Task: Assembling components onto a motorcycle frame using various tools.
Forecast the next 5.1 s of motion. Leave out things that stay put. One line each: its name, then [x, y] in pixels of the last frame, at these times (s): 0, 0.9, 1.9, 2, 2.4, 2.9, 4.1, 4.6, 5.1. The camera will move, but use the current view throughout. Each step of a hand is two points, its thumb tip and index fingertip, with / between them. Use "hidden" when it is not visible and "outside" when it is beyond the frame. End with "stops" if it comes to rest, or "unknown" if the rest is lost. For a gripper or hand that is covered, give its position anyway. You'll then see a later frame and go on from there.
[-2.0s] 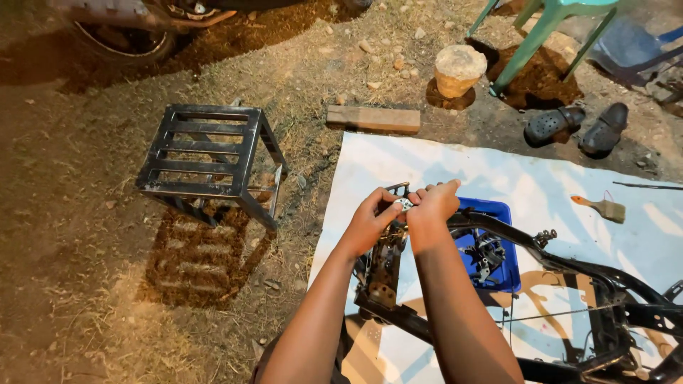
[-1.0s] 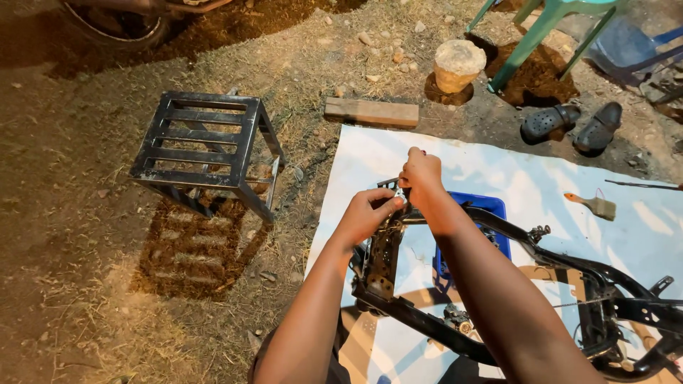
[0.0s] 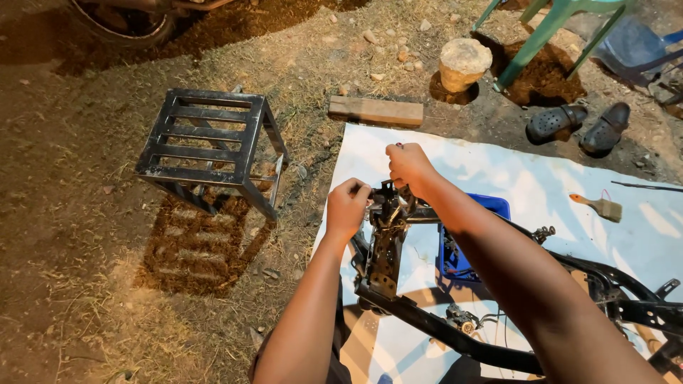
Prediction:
ratchet wrench with extension bar: [400, 179] [378, 187] [422, 189] [428, 192] [436, 197] [473, 232] [508, 292] [505, 277] [491, 276]
left hand: [368, 186]/[369, 192] [349, 190]/[353, 195] [374, 203]/[377, 198] [392, 216]/[395, 202] [400, 215]/[400, 205] [431, 233]/[423, 225] [450, 282]/[446, 276] [447, 271]/[443, 266] [437, 262]/[434, 271]
right hand: [387, 151]/[397, 157] [352, 181]/[362, 192] [444, 156]/[442, 169] [458, 164]/[453, 176] [456, 199]/[460, 199] [503, 230]/[486, 227] [515, 285]/[504, 301] [512, 269]/[506, 286] [502, 280]/[473, 280]

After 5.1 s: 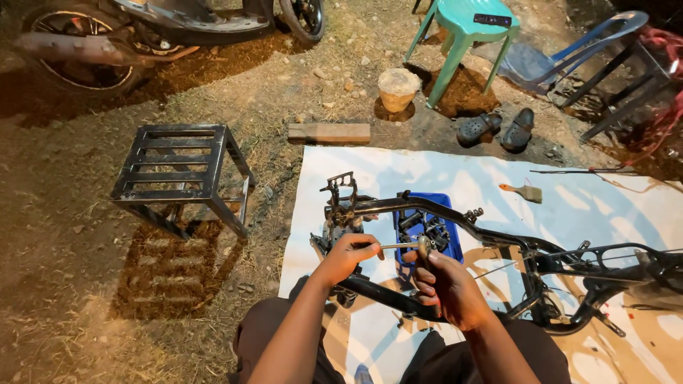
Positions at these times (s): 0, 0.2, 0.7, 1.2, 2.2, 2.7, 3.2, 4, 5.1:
ratchet wrench with extension bar: [424, 252] [422, 250] [415, 245] [379, 207] [358, 193] [355, 193] [357, 202] [354, 204] [336, 203]
left hand: [379, 248]/[380, 257] [379, 247]/[380, 258] [372, 243]/[376, 253] [322, 204]/[325, 202] [333, 223]/[338, 221] [330, 222]/[335, 218] [339, 213]/[344, 201] [337, 215]/[345, 200] [317, 229]/[317, 214]
right hand: [431, 252]/[409, 258] [428, 257]/[403, 256] [422, 248]/[394, 247] [385, 205]/[369, 214] [362, 194]/[360, 204] [359, 195]/[354, 208] [359, 201]/[353, 212] [356, 204]/[360, 222] [350, 201]/[335, 209]

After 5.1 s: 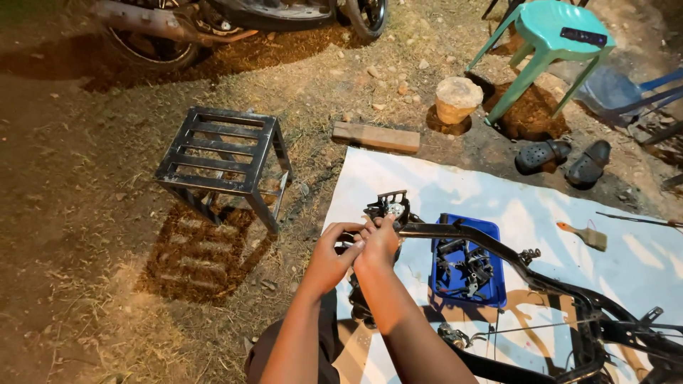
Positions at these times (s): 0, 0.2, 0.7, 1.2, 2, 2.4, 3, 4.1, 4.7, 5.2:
ratchet wrench with extension bar: [382, 219] [379, 222] [379, 227] [386, 228] [376, 217] [372, 208] [376, 199] [394, 188] [400, 187] [383, 197]
left hand: [361, 246]/[362, 228] [365, 257]/[363, 231] [376, 250]/[370, 226] [385, 251]/[380, 241] [363, 224]/[368, 214] [357, 204]/[366, 202] [357, 186]/[368, 191] [386, 163]/[392, 176] [401, 162]/[402, 175] [358, 171]/[373, 175]
right hand: [395, 217]/[379, 223] [397, 217]/[383, 226] [390, 224]/[380, 226] [410, 213]/[417, 192] [393, 221]/[394, 210] [391, 213]/[398, 208] [388, 208]/[400, 209] [396, 200]/[405, 212] [399, 199]/[409, 211] [393, 204]/[404, 203]

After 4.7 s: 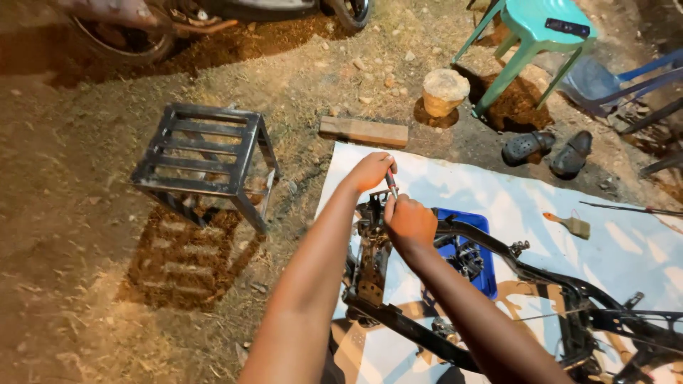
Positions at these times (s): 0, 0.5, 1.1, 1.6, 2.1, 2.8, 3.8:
ratchet wrench with extension bar: [392, 185] [375, 196] [391, 192] [404, 196] [380, 195] [375, 234] [363, 248]
left hand: [391, 159]/[393, 172] [348, 169]/[364, 173] [379, 149]/[387, 166] [417, 162]/[414, 172] [357, 156]/[366, 167] [359, 245]/[359, 246] [363, 250]/[363, 248]
right hand: [392, 197]/[401, 210] [385, 203]/[396, 202] [388, 205]/[385, 200] [406, 197]/[390, 204] [393, 195]/[387, 209] [396, 231]/[377, 235] [425, 269]/[418, 274]

